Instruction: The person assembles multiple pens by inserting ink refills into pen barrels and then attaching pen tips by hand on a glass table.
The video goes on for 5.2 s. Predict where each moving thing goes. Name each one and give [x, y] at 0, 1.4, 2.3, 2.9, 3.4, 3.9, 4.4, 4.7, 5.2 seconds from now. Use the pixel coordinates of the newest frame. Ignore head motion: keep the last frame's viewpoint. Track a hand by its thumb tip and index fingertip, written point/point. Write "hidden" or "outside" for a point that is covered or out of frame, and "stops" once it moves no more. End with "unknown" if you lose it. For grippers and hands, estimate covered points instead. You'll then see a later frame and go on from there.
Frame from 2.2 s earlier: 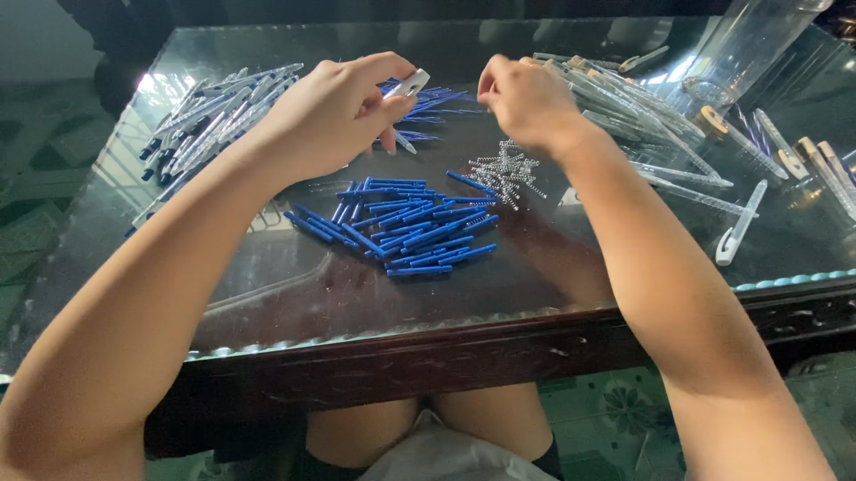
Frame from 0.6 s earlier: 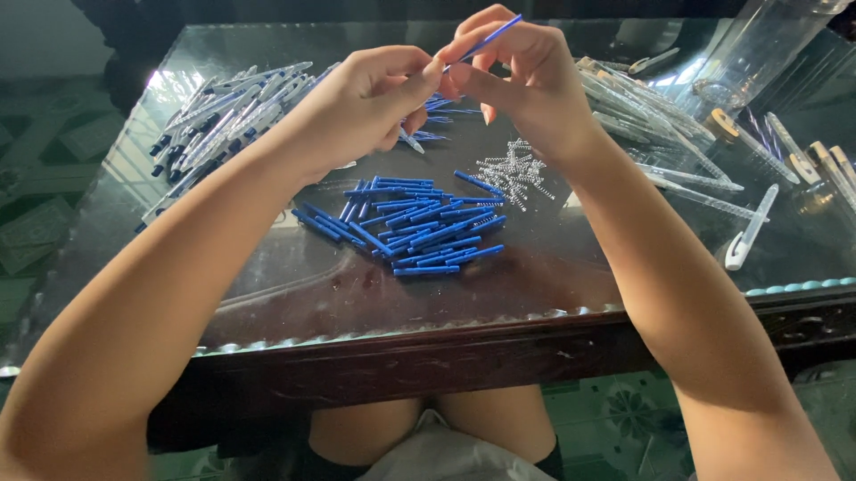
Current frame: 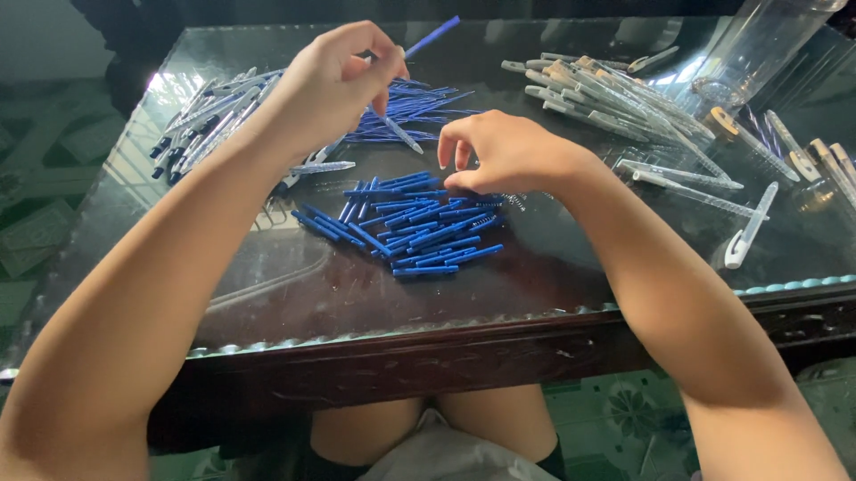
clear pen barrel: hidden [378, 86] [365, 81] [366, 79] [409, 105] [382, 78] hidden hidden hidden
thin blue ink refill: [425, 41] [437, 78] [425, 57] [425, 54] hidden hidden hidden hidden hidden
blue plastic pen tube: hidden [497, 47] [469, 35] [467, 37] [429, 92] hidden hidden hidden hidden
left hand: [397, 59]/[403, 74] [416, 82]/[415, 95] [407, 64]/[412, 76] [407, 63]/[409, 70] [427, 134]/[437, 59] [393, 88]/[378, 86] [300, 75]/[255, 95] [322, 70]/[296, 80] [404, 81]/[377, 81]
right hand: [444, 186]/[446, 171] [519, 12]/[507, 27] [502, 16]/[476, 16] [502, 21]/[489, 29] [442, 91]/[434, 80] [455, 94]/[441, 74] [568, 121]/[572, 105] [588, 118]/[578, 125] [532, 86]/[526, 66]

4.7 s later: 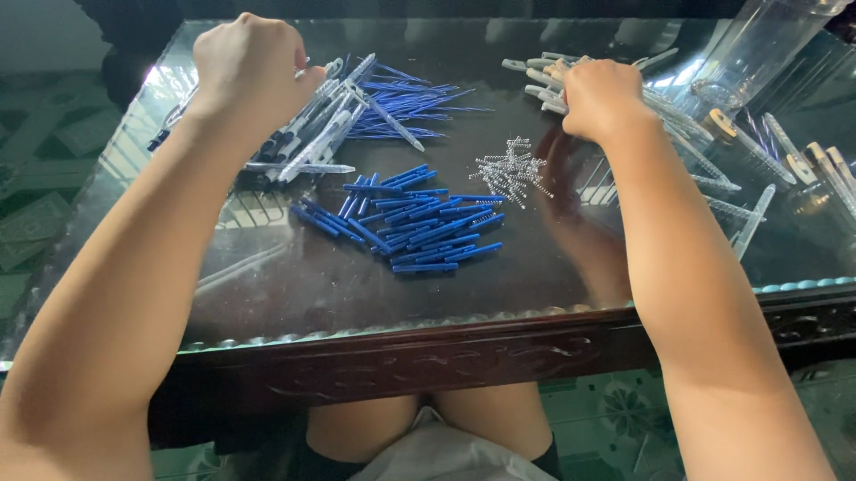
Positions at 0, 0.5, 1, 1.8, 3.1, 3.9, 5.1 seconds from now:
clear pen barrel: hidden [531, 69] [406, 79] [439, 95] [434, 108] [419, 90] [446, 80]
small metal spring: hidden hidden hidden [508, 134] [458, 96] hidden hidden
left hand: [322, 66]/[296, 75] [405, 78]/[378, 77] outside/[400, 24] [439, 116]/[411, 97] [430, 127]/[407, 104] [414, 102]/[392, 92] [451, 98]/[431, 115]
right hand: [587, 117]/[577, 125] [532, 84]/[526, 64] [494, 105]/[471, 98] [520, 136]/[523, 134] [464, 97]/[457, 100] [443, 127]/[441, 131] [483, 51]/[493, 39]

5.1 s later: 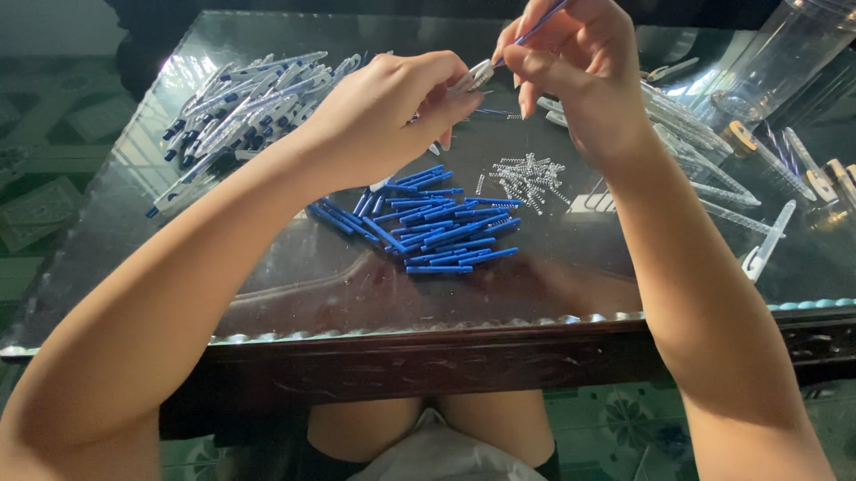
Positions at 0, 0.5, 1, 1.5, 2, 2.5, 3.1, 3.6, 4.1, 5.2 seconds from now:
clear pen barrel: [468, 81] hidden hidden hidden hidden [394, 66] [395, 75] [391, 77] [419, 78] [453, 81]
thin blue ink refill: [531, 29] [518, 36] [519, 33] [499, 33] [482, 32] [467, 32] [468, 38] [450, 55] hidden hidden
blue plastic pen tube: hidden hidden hidden hidden hidden outside [531, 2] [489, 39] [470, 62] [457, 81]
left hand: [473, 100]/[451, 116] [476, 78]/[486, 104] [476, 70]/[515, 69] [391, 21]/[386, 43] outside/[401, 15] [435, 53]/[437, 63] [434, 57]/[440, 67] [431, 63]/[428, 75] [429, 90]/[455, 19] [453, 97]/[481, 11]
right hand: [507, 54]/[518, 42] [510, 40]/[465, 34] [499, 49]/[449, 44] [405, 120]/[413, 105] [388, 184]/[396, 181] outside outside [513, 35]/[491, 35] [493, 61]/[482, 62] [481, 52]/[507, 142]

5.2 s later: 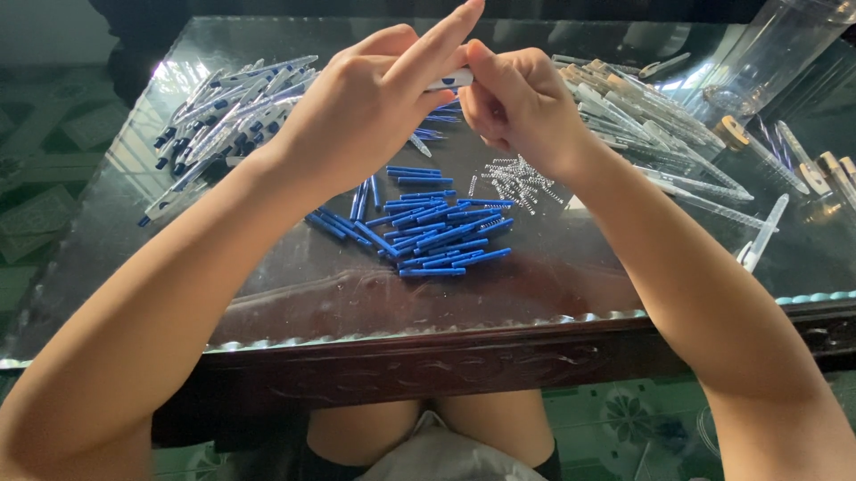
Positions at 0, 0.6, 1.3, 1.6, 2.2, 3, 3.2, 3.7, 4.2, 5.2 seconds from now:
clear pen barrel: [445, 81] [379, 50] hidden hidden hidden hidden hidden hidden hidden hidden
clear pen barrel: hidden hidden [536, 115] [501, 46] [438, 100] [448, 96] [450, 84] [443, 37] [429, 89] [434, 72]
small metal spring: [507, 119] [507, 119] [507, 119] [507, 119] [509, 118] [482, 89] [482, 72] [483, 13] hidden hidden
thin blue ink refill: hidden hidden hidden hidden hidden hidden hidden hidden [492, 130] [498, 30]
left hand: [446, 97]/[471, 11] [386, 54]/[368, 60] [305, 41]/[251, 21] [424, 61]/[385, 19] [414, 112]/[410, 122] [407, 102]/[403, 130] [416, 95]/[416, 120] [421, 53]/[442, 76] [434, 79]/[452, 61] [453, 73]/[437, 96]
right hand: [472, 52]/[501, 141] [511, 39]/[476, 118] [543, 117]/[544, 113] [507, 26]/[531, 56] [517, 117]/[522, 118] [502, 88]/[504, 90] [494, 85]/[486, 85] [478, 113]/[488, 112] [497, 112]/[503, 111] outside

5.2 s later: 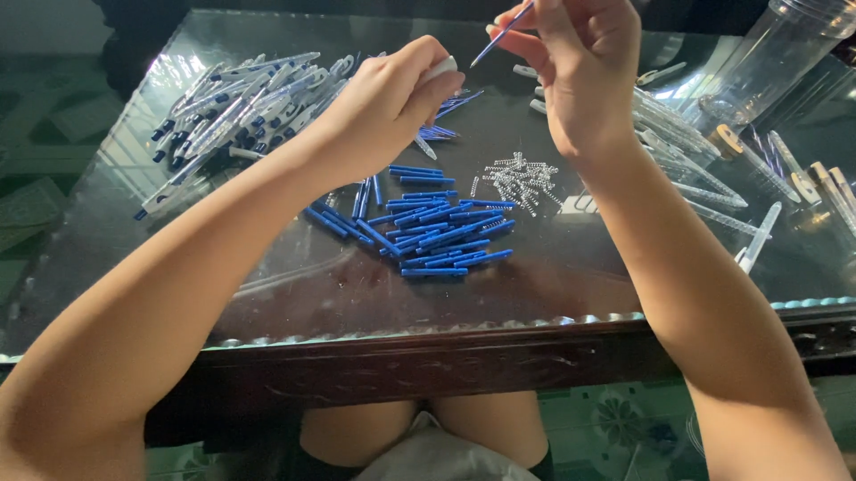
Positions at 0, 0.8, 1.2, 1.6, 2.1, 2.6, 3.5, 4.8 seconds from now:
clear pen barrel: [437, 72] [445, 67] [423, 65] [403, 62] [380, 59] [397, 71] [391, 69] [433, 77]
thin blue ink refill: [502, 33] [488, 38] [459, 30] [433, 22] [454, 33] [477, 49] [466, 42] hidden
blue plastic pen tube: [416, 170] [416, 170] [416, 170] [422, 174] [461, 116] [523, 25] [505, 25] [455, 74]
left hand: [456, 75]/[440, 96] [468, 67]/[469, 92] [428, 19]/[427, 56] [419, 27]/[419, 56] [427, 41]/[411, 73] [449, 58]/[429, 84] [439, 52]/[423, 72] [449, 99]/[435, 54]
right hand: outside/[516, 2] [502, 12]/[492, 28] [448, 70]/[466, 27] [441, 172]/[444, 170] [477, 89]/[457, 76] [530, 13]/outside [524, 13]/outside [472, 68]/[469, 74]

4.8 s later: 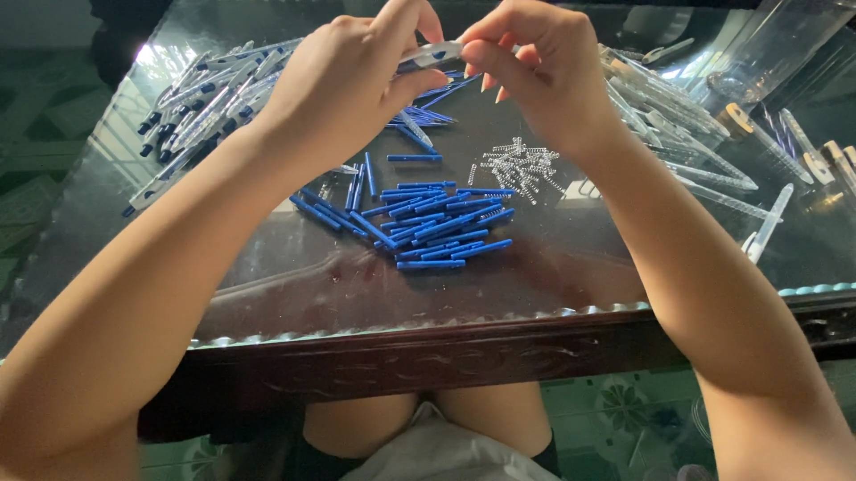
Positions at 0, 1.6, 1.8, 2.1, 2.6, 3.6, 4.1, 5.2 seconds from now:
clear pen barrel: hidden hidden [515, 47] [474, 12] [411, 132] [433, 99] [421, 68] [436, 79]
small metal spring: [472, 174] [472, 174] [472, 174] [472, 174] [469, 177] [451, 88] hidden hidden
right hand: [465, 47]/[462, 54] [572, 95]/[545, 89] [538, 49]/[504, 38] [490, 21]/outside [473, 177]/[477, 177] [460, 93]/[459, 96] [453, 98]/[444, 76] [509, 9]/[503, 15]

